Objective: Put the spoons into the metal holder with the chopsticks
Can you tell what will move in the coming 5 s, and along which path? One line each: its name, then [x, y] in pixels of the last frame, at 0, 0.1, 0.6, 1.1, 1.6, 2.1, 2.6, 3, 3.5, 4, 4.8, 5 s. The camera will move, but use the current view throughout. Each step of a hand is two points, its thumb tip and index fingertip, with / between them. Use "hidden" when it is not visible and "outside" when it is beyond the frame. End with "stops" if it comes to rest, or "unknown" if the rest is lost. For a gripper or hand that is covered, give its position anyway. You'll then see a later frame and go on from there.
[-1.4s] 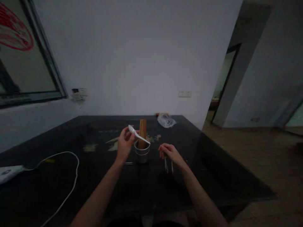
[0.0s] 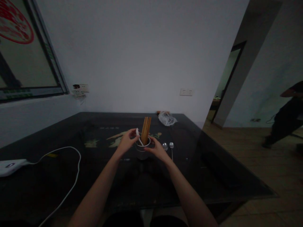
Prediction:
left hand: [140, 136]/[138, 130] [140, 136]/[138, 130] [140, 137]/[138, 131] [139, 137]/[138, 132] [138, 138]/[139, 133] [139, 137]/[140, 136] [138, 137]/[137, 139] [138, 139]/[138, 137] [133, 135]/[133, 134] [135, 142]/[138, 142] [131, 139]/[134, 140] [131, 139]/[134, 140]
right hand: [144, 150]/[147, 137] [144, 151]/[147, 136] [139, 152]/[145, 136] [139, 152]/[146, 136] [139, 152]/[146, 136] [140, 152]/[145, 136] [140, 152]/[145, 136] [140, 152]/[145, 137] [140, 153]/[145, 136] [142, 156]/[146, 137] [164, 152]/[167, 149] [164, 152]/[166, 150]

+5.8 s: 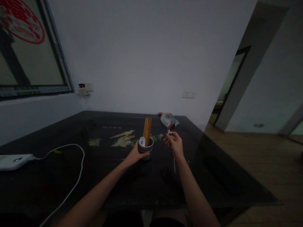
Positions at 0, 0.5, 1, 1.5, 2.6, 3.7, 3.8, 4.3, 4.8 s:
large metal spoon: [168, 136] [166, 134] [157, 132] [153, 136] [150, 138] [153, 139] stops
left hand: [148, 153]/[143, 139] [147, 150]/[140, 136] [147, 150]/[141, 136] [148, 153]/[143, 140] [148, 152]/[144, 141] [148, 152]/[144, 142] [148, 153]/[144, 142] [146, 149]/[139, 135] [140, 145]/[141, 142]
right hand: [167, 134]/[169, 135] [169, 132]/[167, 133] [158, 130]/[159, 130] [154, 132]/[154, 135] [150, 137]/[151, 139] [152, 138]/[153, 138] [153, 138]/[154, 134] [153, 137]/[157, 131] [172, 141]/[173, 147]

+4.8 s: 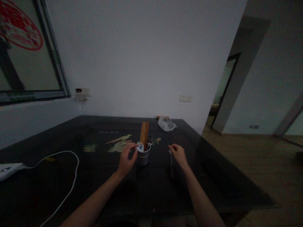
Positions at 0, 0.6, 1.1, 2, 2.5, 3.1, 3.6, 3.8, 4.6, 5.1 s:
small metal spoon: [171, 160] [171, 160] [169, 159] [168, 161] [130, 131] [144, 137] [143, 138] [142, 136] [143, 140] [144, 140]
left hand: [136, 150]/[138, 147] [171, 158]/[169, 157] [168, 159]/[167, 160] [169, 163]/[169, 167] [130, 130]/[132, 129] [144, 138]/[145, 140] [143, 137]/[143, 138] [142, 136]/[142, 136] [143, 138]/[143, 141] [143, 138]/[144, 140]
right hand: [169, 145]/[170, 151] [177, 153]/[177, 155] [175, 153]/[176, 155] [172, 154]/[172, 156] [171, 155]/[172, 157] stops

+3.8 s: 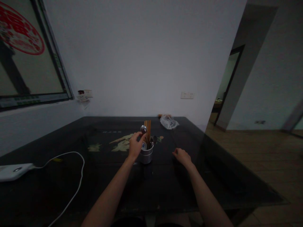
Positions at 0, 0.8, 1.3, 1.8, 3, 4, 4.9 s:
white ceramic spoon: [144, 146] [144, 146] [144, 146] [144, 146] [144, 146] [144, 146] [160, 144]
large metal spoon: [153, 141] [153, 141] [153, 141] [153, 141] [153, 141] [153, 141] [169, 140]
small metal spoon: [145, 134] [146, 138] [147, 138] [149, 138] [149, 138] [149, 138] [164, 137]
metal holder with chopsticks: [147, 154] [147, 154] [147, 154] [147, 154] [147, 154] [148, 153] [163, 151]
left hand: [145, 135]/[144, 135] [146, 137]/[145, 140] [146, 137]/[146, 139] [141, 133]/[143, 133] [138, 143]/[142, 146] [142, 152]/[145, 148] [159, 154]/[159, 145]
right hand: [174, 153]/[175, 155] [173, 153]/[175, 155] [173, 153]/[175, 155] [173, 153]/[174, 155] [153, 160]/[155, 148] [149, 159]/[151, 146] [160, 157]/[163, 144]

